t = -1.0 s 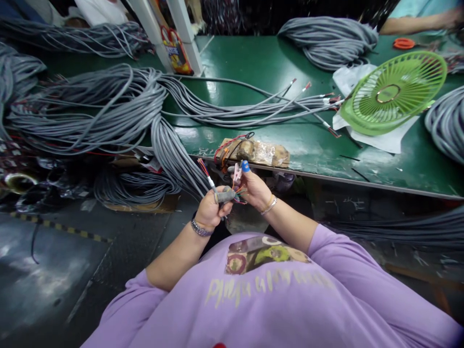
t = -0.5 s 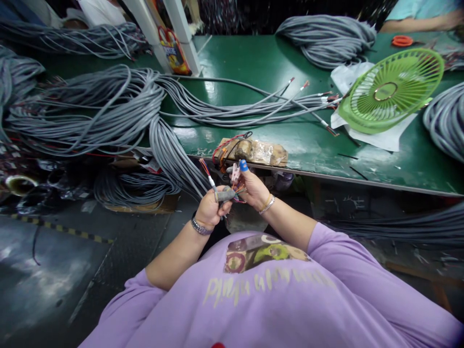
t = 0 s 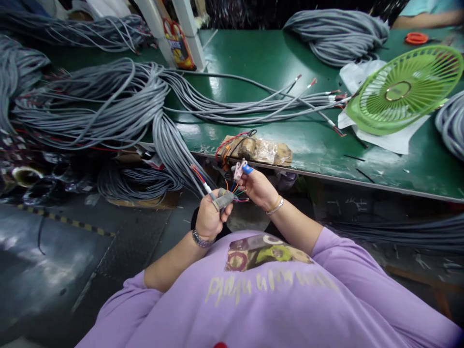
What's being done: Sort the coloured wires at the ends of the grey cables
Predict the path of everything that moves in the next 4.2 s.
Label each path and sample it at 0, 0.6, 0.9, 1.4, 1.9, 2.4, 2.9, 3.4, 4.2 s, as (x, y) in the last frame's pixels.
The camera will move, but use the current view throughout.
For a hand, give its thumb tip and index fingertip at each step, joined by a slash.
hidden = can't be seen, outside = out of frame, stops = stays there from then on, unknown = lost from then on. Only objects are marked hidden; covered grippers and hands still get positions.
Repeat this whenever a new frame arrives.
left hand: (233, 194)/(228, 203) (234, 189)/(231, 197) (233, 192)/(230, 201) (234, 186)/(230, 195) (234, 186)/(231, 195) (233, 190)/(230, 200) (232, 186)/(231, 194) (233, 187)/(231, 194) (225, 188)/(224, 195)

